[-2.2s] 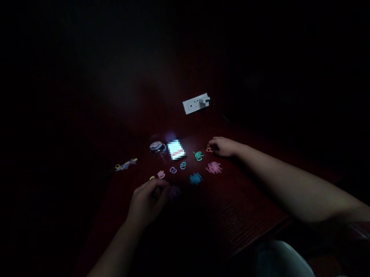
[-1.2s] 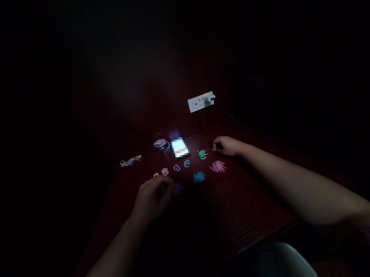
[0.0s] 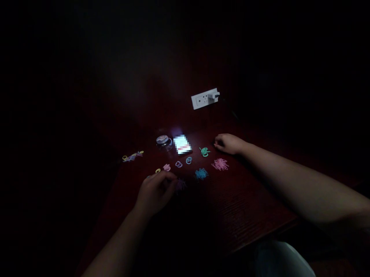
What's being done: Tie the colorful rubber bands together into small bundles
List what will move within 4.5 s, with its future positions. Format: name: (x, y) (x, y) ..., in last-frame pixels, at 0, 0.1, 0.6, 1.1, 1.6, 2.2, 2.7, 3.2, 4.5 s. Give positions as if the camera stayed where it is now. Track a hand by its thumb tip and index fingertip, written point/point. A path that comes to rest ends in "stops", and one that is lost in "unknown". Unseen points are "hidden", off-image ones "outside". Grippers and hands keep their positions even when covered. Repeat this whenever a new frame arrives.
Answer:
left hand: (174, 181)/(175, 182) (174, 181)/(175, 181) (175, 181)/(174, 182) (175, 181)/(175, 181) (174, 181)/(174, 181) (151, 170)/(151, 171) (138, 166)/(137, 164) (143, 155)/(142, 155) (142, 153)/(142, 154)

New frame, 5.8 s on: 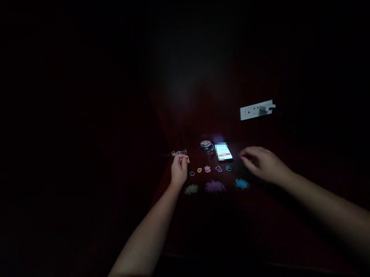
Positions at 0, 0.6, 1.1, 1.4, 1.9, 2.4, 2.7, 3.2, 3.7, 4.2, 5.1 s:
yellow rubber band: (188, 161) (214, 172) (216, 173) (215, 174) (217, 177) (216, 176) (216, 175) (215, 175) (212, 172) (187, 160) (199, 167)
left hand: (185, 158)/(186, 159) (213, 172)/(213, 171) (215, 174)/(215, 172) (215, 175)/(214, 173) (217, 180)/(216, 177) (216, 178)/(216, 177) (214, 176)/(214, 175) (212, 175)/(211, 175) (211, 174)/(210, 174) (188, 162)/(189, 160) (197, 168)/(200, 166)
right hand: (241, 159)/(239, 160) (216, 171)/(215, 172) (219, 173)/(220, 174) (218, 175)/(216, 174) (218, 175)/(219, 177) (219, 176)/(218, 177) (218, 177)/(216, 177) (218, 176)/(218, 178) (220, 176)/(219, 177) stops

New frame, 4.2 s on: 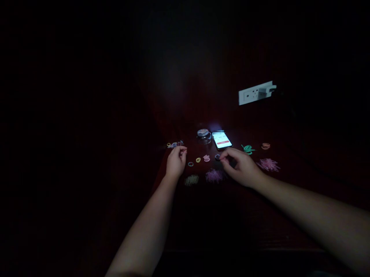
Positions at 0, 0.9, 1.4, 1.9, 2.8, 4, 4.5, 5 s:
yellow rubber band: (185, 150) (197, 157) stops
thin pale yellow rubber band: hidden hidden hidden hidden (181, 144) (181, 151) (216, 161) (218, 160)
left hand: (185, 152)/(187, 150) (195, 158)/(198, 156) (197, 159)/(199, 156) (200, 161)/(202, 160) (183, 146)/(182, 143) (182, 150)/(184, 152) (215, 163)/(214, 162) (216, 163)/(216, 161)

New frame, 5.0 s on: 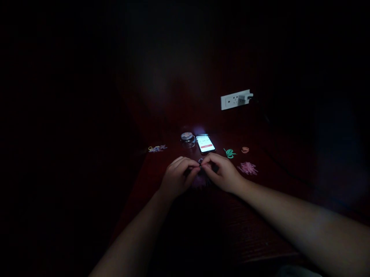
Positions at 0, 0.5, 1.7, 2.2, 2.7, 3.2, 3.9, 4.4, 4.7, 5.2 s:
thin pale yellow rubber band: (201, 166) (201, 165) (201, 167) (201, 167) (199, 170) (199, 170) (171, 182) (167, 187) hidden hidden
left hand: (199, 169)/(199, 167) (198, 168)/(200, 165) (198, 166)/(198, 167) (198, 168)/(199, 168) (199, 173)/(200, 167) (196, 171)/(196, 171) (168, 185)/(171, 184) (165, 190)/(165, 188) (161, 174)/(160, 181) (163, 164)/(163, 163)
right hand: (204, 166)/(203, 168) (204, 166)/(204, 167) (203, 168)/(203, 171) stops

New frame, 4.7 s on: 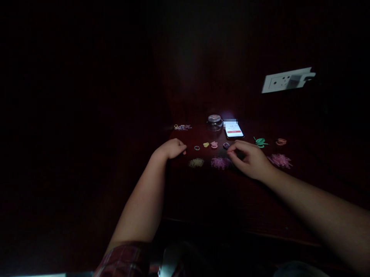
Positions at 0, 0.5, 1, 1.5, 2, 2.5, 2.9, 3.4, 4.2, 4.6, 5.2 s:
thin purple rubber band: hidden hidden hidden (185, 131) (187, 136) (187, 136) (187, 136) (187, 136) (187, 136) (202, 129) (228, 140)
left hand: (186, 149)/(185, 155) (187, 141)/(187, 141) (190, 133)/(187, 128) (185, 132)/(184, 135) (181, 144)/(182, 145) (187, 142)/(186, 138) (197, 136)/(197, 135) (186, 140)/(183, 140) (187, 136)/(187, 138) (200, 131)/(201, 133) (221, 137)/(222, 137)
right hand: (230, 153)/(230, 156) (229, 151)/(230, 155) (229, 151)/(227, 151) (229, 151)/(226, 150) (232, 148)/(229, 147) stops

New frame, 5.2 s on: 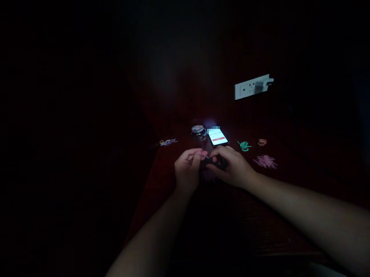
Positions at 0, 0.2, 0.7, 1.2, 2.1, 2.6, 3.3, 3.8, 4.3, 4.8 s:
thin purple rubber band: (205, 155) (209, 157) (211, 157) (210, 157) (211, 161) (208, 169) (202, 173) (203, 174) hidden hidden
left hand: (201, 151)/(203, 150) (204, 152)/(206, 152) (206, 154)/(207, 152) (206, 158)/(208, 153) (207, 163)/(208, 162) (205, 169)/(202, 172) (198, 173)/(195, 177) (200, 175)/(199, 176) (200, 178)/(200, 172) (169, 157)/(170, 155)
right hand: (209, 165)/(210, 160) (211, 160)/(213, 162) (214, 160)/(212, 162) (215, 158)/(214, 161) (215, 158)/(214, 161) (211, 163)/(211, 166) stops

